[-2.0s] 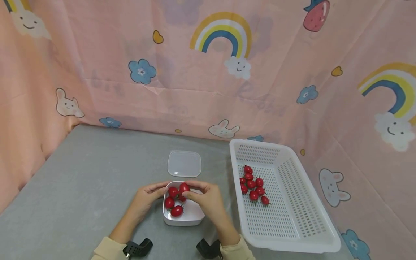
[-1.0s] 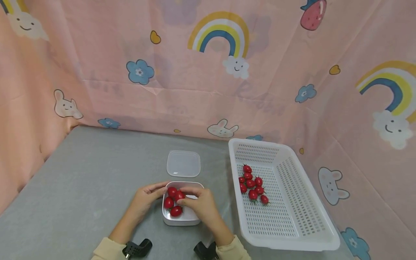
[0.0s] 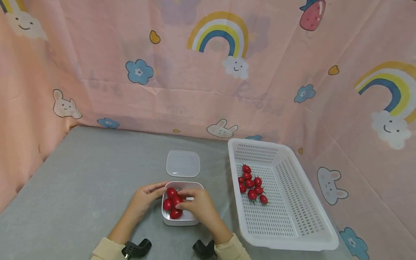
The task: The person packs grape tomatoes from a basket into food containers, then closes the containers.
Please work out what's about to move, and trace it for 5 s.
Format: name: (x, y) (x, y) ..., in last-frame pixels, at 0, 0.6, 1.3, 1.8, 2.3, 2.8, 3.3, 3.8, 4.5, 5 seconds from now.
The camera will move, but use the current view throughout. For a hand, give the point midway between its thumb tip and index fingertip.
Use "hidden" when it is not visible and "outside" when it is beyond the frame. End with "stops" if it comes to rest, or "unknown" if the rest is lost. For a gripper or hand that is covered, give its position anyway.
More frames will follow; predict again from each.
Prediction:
right hand: (183, 200) (185, 192) (190, 175) (214, 161) (241, 148) (252, 148) (255, 155) (255, 162) (252, 165) (252, 166)

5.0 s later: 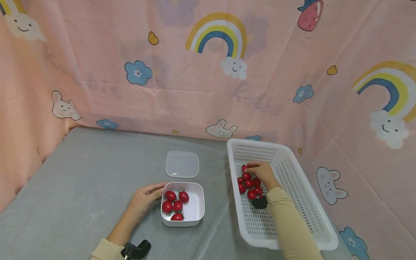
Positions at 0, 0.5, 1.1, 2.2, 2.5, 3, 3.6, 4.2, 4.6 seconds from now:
red grape tomato: (245, 168) (245, 167) (245, 156) (231, 151) (232, 151) (228, 153) (211, 165) (197, 172) (194, 174)
right hand: (252, 166) (251, 165) (250, 154) (237, 149) (238, 148) (235, 151) (217, 164) (204, 170) (199, 173)

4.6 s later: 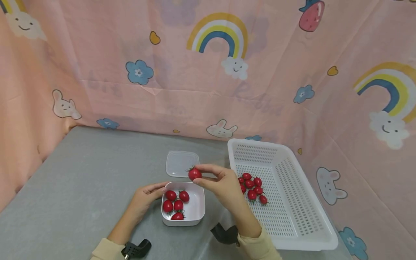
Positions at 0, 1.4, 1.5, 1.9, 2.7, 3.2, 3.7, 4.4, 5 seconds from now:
red grape tomato: (195, 174) (180, 190) (179, 191) (179, 193) stops
right hand: (200, 173) (186, 188) (185, 189) (184, 191) (183, 193) (184, 193) (185, 191) (190, 185) (223, 169)

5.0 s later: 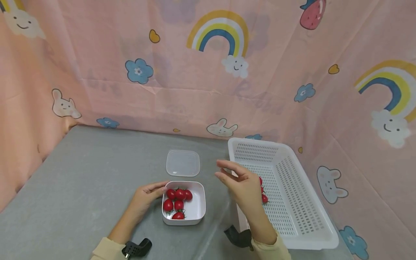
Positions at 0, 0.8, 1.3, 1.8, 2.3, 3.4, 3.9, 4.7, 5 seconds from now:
red grape tomato: (261, 181) (261, 181) (261, 181) (261, 181) (261, 181) (259, 180) (259, 174) (249, 163) (245, 161)
right hand: (223, 168) (256, 156) (264, 158) (267, 166) (265, 174) (261, 177) (262, 170) (254, 158) (250, 156)

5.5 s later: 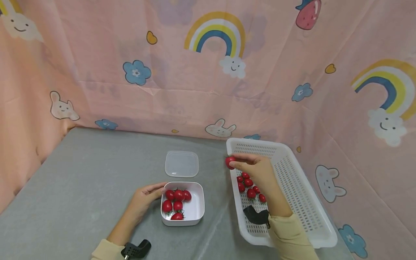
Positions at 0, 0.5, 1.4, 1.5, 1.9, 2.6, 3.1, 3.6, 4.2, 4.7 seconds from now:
red grape tomato: (231, 162) (215, 168) (197, 184) (196, 186) (186, 195) (173, 205) (171, 208) stops
right hand: (237, 158) (222, 165) (203, 180) (202, 181) (191, 191) (177, 201) (175, 205) (175, 208) (176, 203) (190, 185)

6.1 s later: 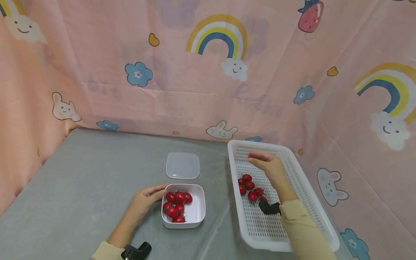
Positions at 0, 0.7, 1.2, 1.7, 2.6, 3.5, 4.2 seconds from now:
red grape tomato: (247, 178) (247, 178) (247, 178) (247, 177) (246, 160) (220, 168) (196, 186)
right hand: (254, 155) (256, 167) (254, 171) (252, 172) (251, 157) (225, 165) (202, 181)

